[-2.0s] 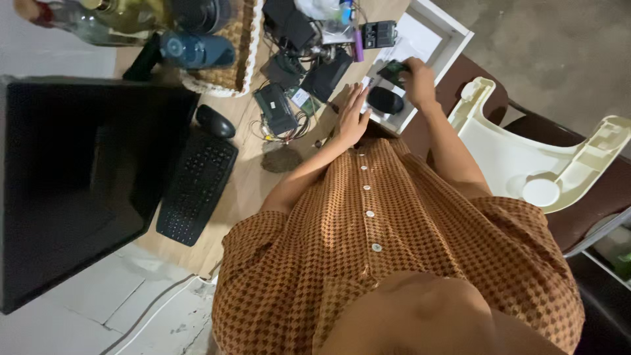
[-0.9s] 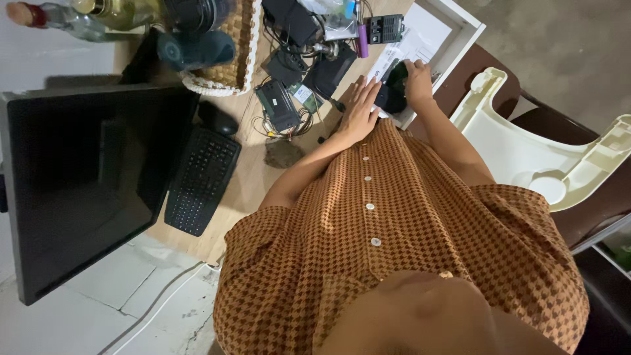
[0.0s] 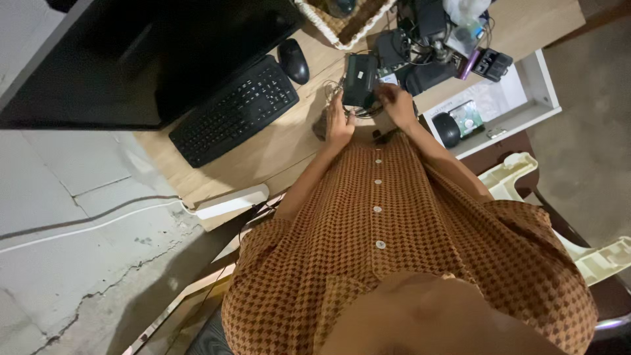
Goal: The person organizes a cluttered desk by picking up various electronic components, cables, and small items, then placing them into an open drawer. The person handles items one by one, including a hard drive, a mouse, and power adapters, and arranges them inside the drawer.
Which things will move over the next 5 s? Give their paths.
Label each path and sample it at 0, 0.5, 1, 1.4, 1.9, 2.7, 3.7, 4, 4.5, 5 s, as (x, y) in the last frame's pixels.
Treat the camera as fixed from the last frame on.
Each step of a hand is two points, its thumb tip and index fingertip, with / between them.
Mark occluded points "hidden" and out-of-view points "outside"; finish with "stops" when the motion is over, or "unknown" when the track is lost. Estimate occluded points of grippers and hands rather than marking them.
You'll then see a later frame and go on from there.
black plastic case with small white label: (360, 80) (359, 83) (372, 88) (375, 97) (399, 96) (519, 100) (474, 119) (467, 116) (468, 111) (467, 110)
left hand: (351, 111)/(339, 89) (350, 113)/(341, 88) (356, 101)/(346, 81) (367, 102)/(358, 91) (375, 101)/(385, 86) (449, 115)/(451, 111) (457, 120)/(475, 88) (459, 121)/(474, 86) (464, 128)/(479, 83) (464, 130)/(471, 87)
right hand: (382, 95)/(382, 85) (365, 95)/(371, 87) (380, 106)/(379, 97) (384, 109)/(387, 95) (418, 104)/(426, 77) (538, 114)/(554, 105) (477, 123)/(504, 117) (470, 127)/(492, 117) (465, 130)/(487, 117) (470, 126)/(482, 107)

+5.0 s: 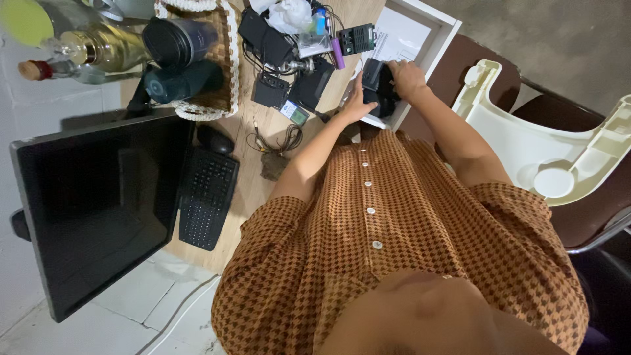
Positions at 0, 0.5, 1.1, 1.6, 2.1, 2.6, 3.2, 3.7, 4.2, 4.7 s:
black plastic case with small white label: (378, 78) (377, 77) (366, 83) (374, 76) stops
flat black plastic panel: (312, 83) (312, 83) (312, 83) (312, 83) (304, 87) (303, 95) (303, 102) (298, 102) (318, 91) (396, 48)
left hand: (381, 102)/(361, 62) (372, 105)/(358, 73) (352, 117)/(347, 93) (308, 131)/(295, 113) (289, 133)/(270, 118) (293, 130)/(275, 115) (302, 125)/(288, 106) (308, 123)/(290, 104) (310, 121)/(298, 101) (347, 116)/(337, 92)
right hand: (394, 87)/(392, 64) (392, 85)/(390, 61) (374, 95)/(365, 78) (330, 105)/(322, 96) (310, 103)/(291, 88) (318, 107)/(286, 96) (317, 122)/(283, 102) (310, 120)/(272, 98) (316, 103)/(319, 57) (385, 63)/(424, 20)

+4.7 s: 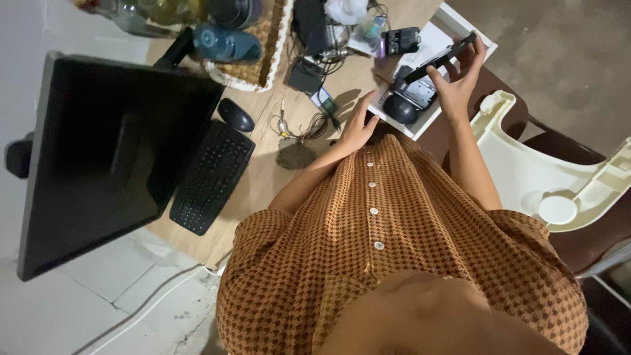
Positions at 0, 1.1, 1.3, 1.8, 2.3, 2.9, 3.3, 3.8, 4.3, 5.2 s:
flat black plastic panel: (440, 58) (412, 84) (411, 84) (418, 83) (418, 83) (418, 83) (418, 83) (420, 85) (415, 85) (433, 83)
small black radio-like device: (402, 41) (402, 41) (402, 41) (412, 47) (432, 48) (439, 65) (435, 68) (447, 65) stops
left hand: (378, 117)/(374, 92) (399, 110)/(397, 80) (398, 110)/(395, 80) (397, 106)/(396, 77) (398, 104)/(398, 75) (411, 105)/(409, 74) (414, 105)/(405, 73) (412, 103)/(410, 69) (412, 107)/(410, 72) (341, 124)/(325, 102)
right hand: (427, 70)/(473, 36) (408, 104)/(420, 66) (407, 104)/(422, 66) (424, 71)/(435, 36) (428, 65)/(442, 32) (439, 77)/(446, 54) (445, 76)/(447, 56) (427, 108)/(434, 85) (421, 107)/(438, 78) (372, 104)/(363, 84)

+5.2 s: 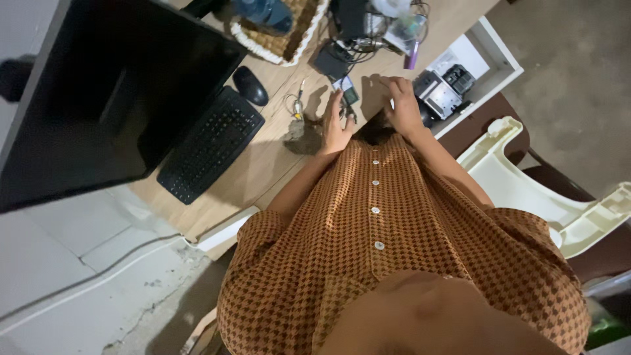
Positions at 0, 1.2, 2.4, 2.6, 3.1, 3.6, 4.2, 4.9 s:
purple cylinder: (411, 54) (411, 54) (411, 54) (411, 54) (411, 54) (512, 39) (460, 77) hidden
square black plastic box: (332, 61) (329, 68) (334, 90) (348, 97) (412, 87) (451, 79) (415, 77) (410, 80)
left hand: (350, 116)/(339, 91) (327, 105)/(307, 84) (331, 98)/(327, 87) (344, 104)/(338, 91) (410, 95)/(405, 83) (448, 86)/(444, 73) (416, 87)/(409, 74) (409, 90)/(403, 78)
right hand: (386, 102)/(381, 80) (328, 92)/(333, 54) (337, 107)/(341, 66) (363, 90)/(362, 74) (458, 73)/(458, 68) (486, 63)/(485, 50) (446, 85)/(449, 81) (428, 85)/(431, 81)

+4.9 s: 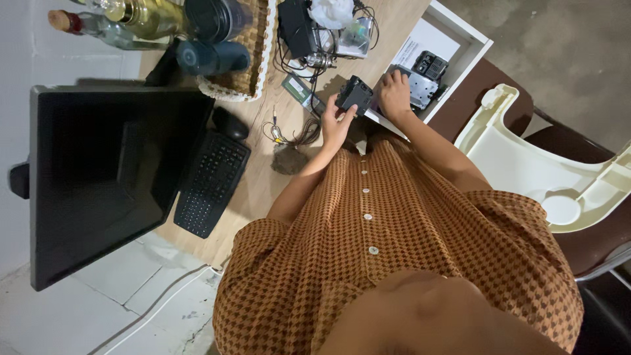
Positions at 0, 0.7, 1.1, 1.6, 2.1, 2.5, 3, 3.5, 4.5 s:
square black plastic box: (355, 96) (364, 93) (398, 83) (419, 60) (411, 59) stops
left hand: (354, 107)/(346, 96) (363, 104)/(355, 94) (394, 93)/(387, 81) (401, 94)/(392, 66) (399, 93)/(390, 63) (398, 94)/(390, 64) (397, 97)/(389, 67) (399, 99)/(390, 68) (384, 106)/(374, 78)
right hand: (380, 91)/(383, 87) (386, 90)/(382, 84) (413, 90)/(415, 75) (424, 63)/(438, 51) (417, 62)/(426, 44) (407, 70)/(413, 39) (430, 77)/(437, 49) (430, 77)/(432, 52) (402, 107)/(418, 73)

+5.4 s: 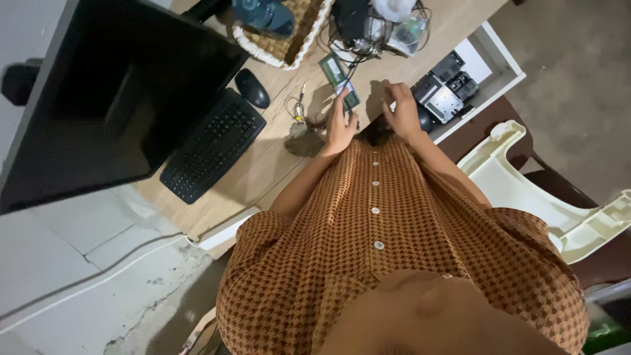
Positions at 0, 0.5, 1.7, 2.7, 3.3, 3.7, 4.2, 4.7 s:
green RAM stick: (340, 82) (334, 84) (346, 92) (406, 95) (480, 72) stops
left hand: (356, 112)/(344, 89) (325, 123)/(318, 108) (344, 126)/(344, 112) (369, 118)/(360, 90) (460, 113)/(465, 76) (468, 109)/(473, 71) (463, 106)/(467, 69) (394, 65)/(385, 30)
right hand: (383, 103)/(386, 87) (343, 113)/(347, 87) (366, 101)/(365, 94) (431, 103)/(431, 101) (510, 86)/(501, 89) (496, 87)/(519, 83) (477, 91)/(501, 73) (426, 37)/(432, 17)

